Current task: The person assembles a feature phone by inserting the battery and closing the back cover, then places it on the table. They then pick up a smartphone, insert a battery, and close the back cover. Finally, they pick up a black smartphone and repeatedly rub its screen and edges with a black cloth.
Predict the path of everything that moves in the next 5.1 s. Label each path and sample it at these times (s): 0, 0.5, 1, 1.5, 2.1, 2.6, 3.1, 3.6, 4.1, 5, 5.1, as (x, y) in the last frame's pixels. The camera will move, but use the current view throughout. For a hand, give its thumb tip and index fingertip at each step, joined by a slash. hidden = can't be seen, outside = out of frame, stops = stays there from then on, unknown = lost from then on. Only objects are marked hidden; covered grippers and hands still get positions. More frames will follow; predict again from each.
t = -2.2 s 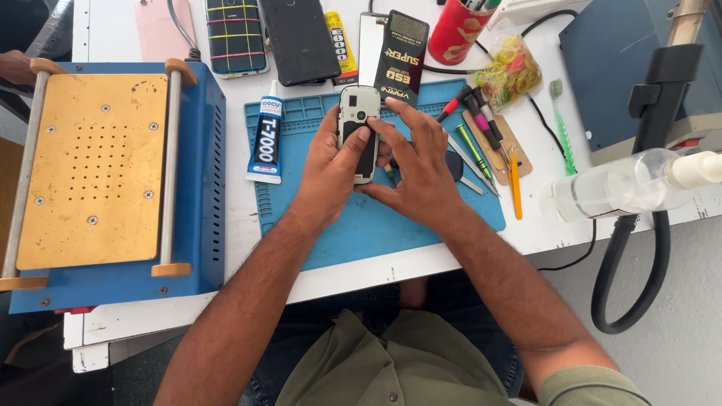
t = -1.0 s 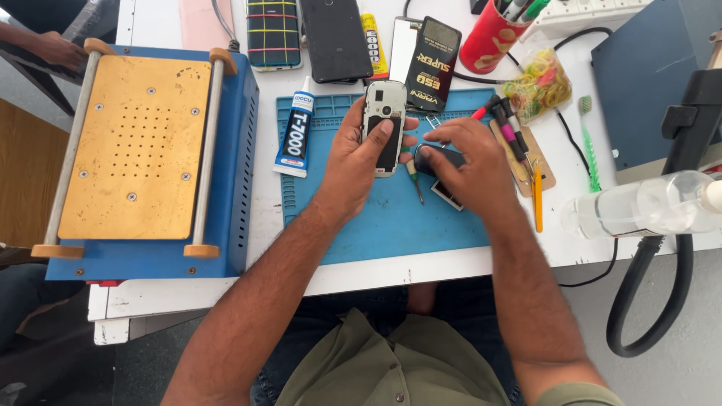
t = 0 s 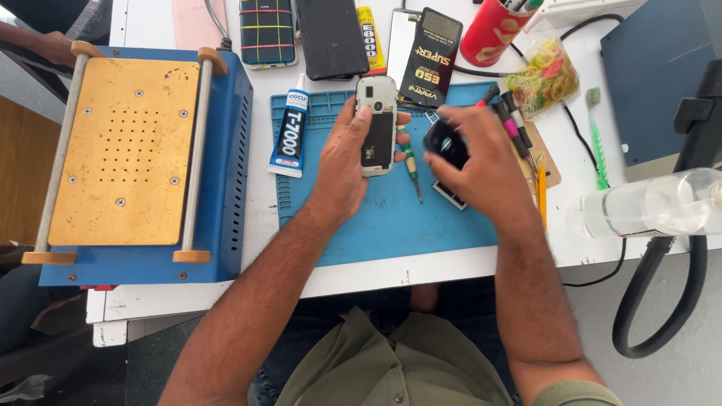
keypad feature phone: (376, 125) (412, 146) (421, 146) (436, 155) (428, 133) (432, 133) (425, 125) (412, 137) (410, 125) (414, 112) (416, 113)
black feature phone back cover: (447, 144) (411, 152) (422, 147) (437, 157) (428, 135) (432, 136) (425, 127) (420, 127) hidden hidden hidden
left hand: (362, 109)/(385, 94) (424, 163)/(416, 115) (432, 166)/(433, 144) (428, 153)/(433, 148) (408, 135)/(413, 122) (416, 137)/(417, 119) (402, 120)/(408, 99) (391, 117)/(398, 108) (377, 108)/(385, 99) (413, 138)/(407, 115) (415, 140)/(410, 117)
right hand: (429, 161)/(443, 111) (431, 136)/(443, 117) (448, 133)/(436, 129) (437, 140)/(428, 134) (456, 121)/(440, 125) (434, 139)/(436, 123) (424, 139)/(427, 112) (418, 149)/(415, 120) (408, 155)/(417, 123) (430, 136)/(417, 115) (430, 137)/(418, 119)

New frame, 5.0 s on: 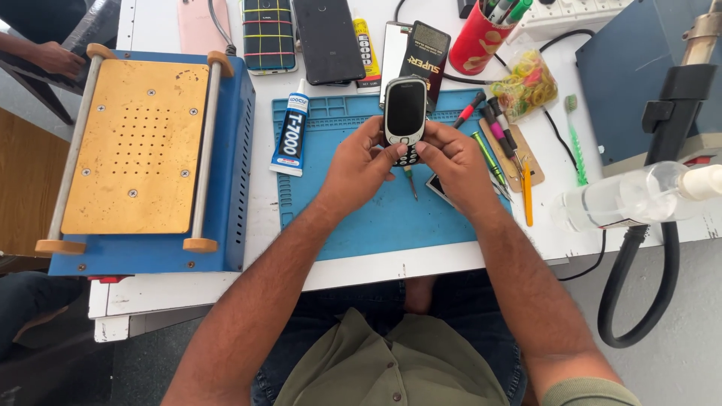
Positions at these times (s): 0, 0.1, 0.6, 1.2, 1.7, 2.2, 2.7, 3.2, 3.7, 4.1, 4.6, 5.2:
keypad feature phone: (405, 122) (407, 123) (411, 127) (412, 128) (411, 130) (411, 126) (426, 115) (425, 116) (424, 117) (425, 117) (414, 125) (400, 115)
left hand: (404, 146)/(398, 124) (406, 148)/(401, 127) (408, 153)/(401, 133) (409, 153)/(403, 137) (408, 151)/(404, 139) (410, 150)/(402, 134) (390, 128)/(374, 168) (378, 131)/(374, 175) (375, 140)/(392, 107) (376, 133)/(373, 97) (363, 156)/(380, 161) (388, 127)/(397, 117)
right hand: (420, 144)/(408, 125) (420, 145)/(409, 128) (416, 150)/(408, 136) (418, 151)/(411, 139) (417, 153)/(411, 142) (418, 150)/(411, 133) (430, 138)/(426, 121) (428, 138)/(424, 121) (429, 139)/(425, 122) (430, 139)/(425, 123) (422, 145)/(415, 131) (414, 149)/(405, 121)

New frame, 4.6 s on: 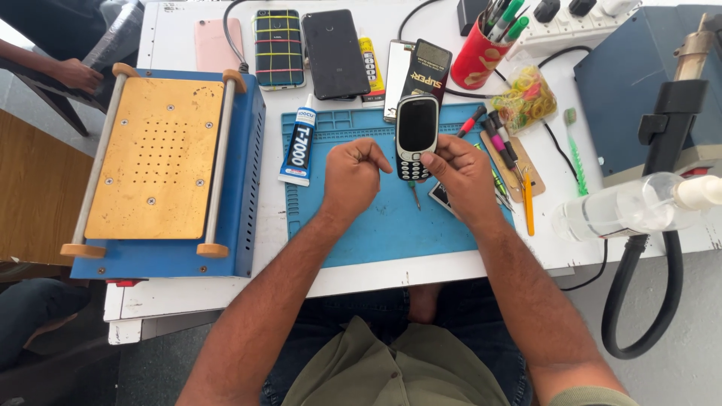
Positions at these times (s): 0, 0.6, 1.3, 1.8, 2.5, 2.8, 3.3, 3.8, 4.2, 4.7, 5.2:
keypad feature phone: (416, 136) (402, 127) (391, 125) (379, 139) (399, 140) (422, 144) (467, 122) (369, 66) (335, 49) (333, 60) (333, 60)
left hand: (368, 166)/(384, 171) (392, 138)/(400, 130) (381, 134)/(386, 121) (344, 121)/(409, 116) (413, 174)/(390, 104) (425, 193)/(394, 103) (423, 174)/(420, 131) (420, 172)/(419, 173) (423, 181)/(421, 182) (419, 182)/(418, 180) (406, 179)/(410, 170)
right hand: (424, 156)/(417, 143) (416, 159)/(408, 133) (457, 148)/(435, 156) (461, 159)/(438, 180) (418, 165)/(412, 137) (423, 161)/(428, 130) (465, 133)/(479, 102) (361, 73)/(365, 43) (325, 47)/(340, 30) (409, 166)/(410, 129) (477, 248)/(484, 224)

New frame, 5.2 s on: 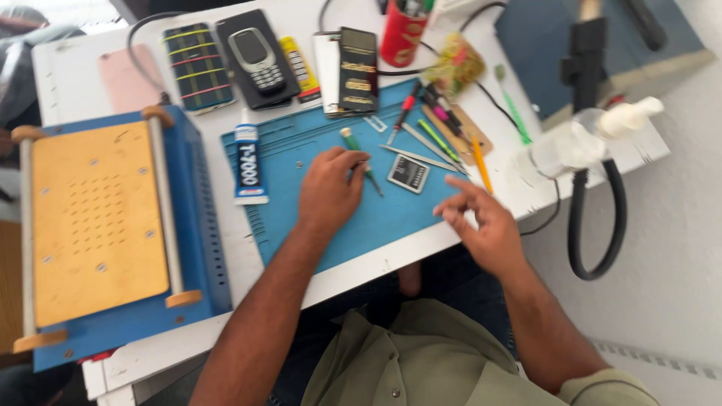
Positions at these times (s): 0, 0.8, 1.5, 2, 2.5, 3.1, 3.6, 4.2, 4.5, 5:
keypad feature phone: (257, 60) (257, 60) (257, 60) (257, 60) (257, 60) (257, 60) (257, 60) (257, 60) (255, 36) (181, 50)
black Samsung battery: (408, 173) (421, 198) (438, 197) stops
gold smartphone back cover: (469, 135) (469, 135) (469, 135) (459, 119) (456, 117) (411, 163) (349, 112) (438, 171) (436, 162) (423, 151)
black smartphone: (256, 60) (256, 60) (256, 60) (256, 60) (256, 60) (256, 60) (256, 60) (242, 53) (249, 43) (177, 62)
left hand: (363, 166)/(365, 157) (370, 175)/(376, 159) (344, 149)/(349, 140) (318, 136)/(323, 126) (325, 136)/(330, 126) (386, 173)/(382, 142) (322, 134)/(334, 136) (392, 175)/(383, 168) (393, 169)/(383, 164) (377, 159)/(368, 157)
right hand: (445, 216)/(447, 192) (417, 205)/(422, 194) (435, 203)/(438, 177) (446, 143)/(472, 121) (475, 129)/(476, 90) (423, 150)/(418, 127) (366, 1)/(381, 7) (244, 97)/(245, 9) (246, 80)/(252, 2) (170, 101)/(159, 7)

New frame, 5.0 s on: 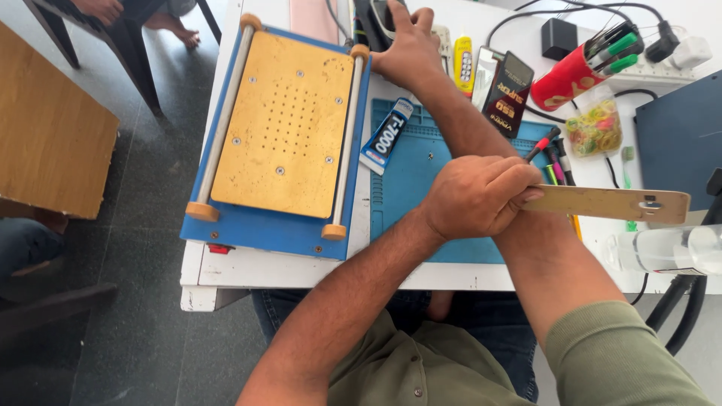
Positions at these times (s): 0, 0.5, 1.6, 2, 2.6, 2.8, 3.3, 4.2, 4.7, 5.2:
keypad feature phone: (384, 17) (398, 56) stops
black Samsung battery: (538, 242) (538, 242) (538, 242) (538, 242) (538, 242) (535, 239) (557, 247) (530, 219) (566, 219) (560, 206)
gold smartphone back cover: (606, 203) (610, 199) (454, 116) (494, 131) (464, 158) (454, 159) (478, 169) (517, 177) (507, 169) (512, 171)
gold and silver Samsung smartphone: hidden hidden (522, 114) (498, 134) (462, 171) (452, 172) (452, 179) (477, 201) (470, 191) (475, 192)
black smartphone: (371, 25) (395, 66) stops
left hand: (539, 190)/(533, 184) (542, 192)/(536, 182) (456, 136)/(455, 106) (487, 148)/(470, 106) (459, 131)/(472, 103) (437, 122)/(451, 99) (483, 154)/(454, 117) (480, 151)/(504, 153) (470, 142)/(494, 140) (475, 143)/(500, 142)

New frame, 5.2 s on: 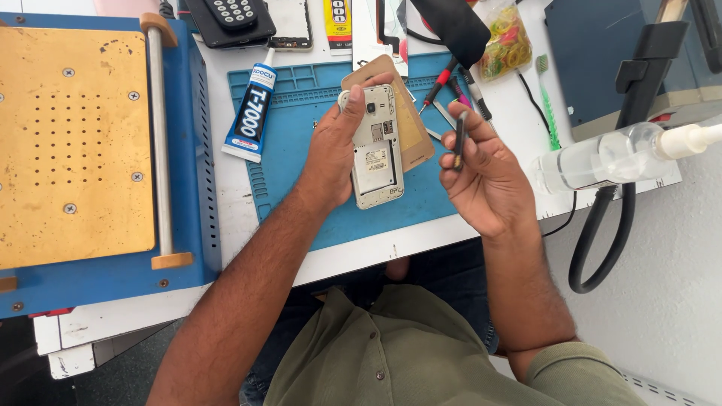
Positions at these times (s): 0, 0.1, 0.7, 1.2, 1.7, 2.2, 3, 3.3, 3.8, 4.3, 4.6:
black Samsung battery: (460, 140) (455, 143) (382, 151) (373, 182) (377, 169) (374, 158) hidden hidden hidden hidden hidden
gold smartphone back cover: (403, 113) (402, 111) (381, 91) (395, 103) (401, 107) (402, 106) (363, 133) (406, 123) (415, 127) (407, 127) (404, 125)
gold and silver Samsung smartphone: (373, 145) (373, 145) (362, 131) (369, 138) (375, 147) (369, 138) (360, 136) (407, 119) (416, 122) (407, 122) (404, 120)
left hand: (352, 90)/(390, 80) (350, 88)/(389, 80) (327, 82)/(366, 65) (334, 86)/(377, 76) (347, 90)/(391, 82) (331, 86)/(373, 70) (335, 85)/(357, 59) (367, 96)/(374, 70) (387, 109)/(394, 109) (385, 110)/(378, 108) (378, 106)/(374, 101)
right hand: (472, 141)/(459, 114) (465, 141)/(463, 119) (401, 190)/(400, 145) (371, 214)/(366, 177) (377, 200)/(394, 141) (422, 138)/(428, 103) (376, 194)/(385, 149) (449, 135)/(440, 125) (425, 130)/(438, 121) (456, 126)/(441, 113) (461, 134)/(438, 117)

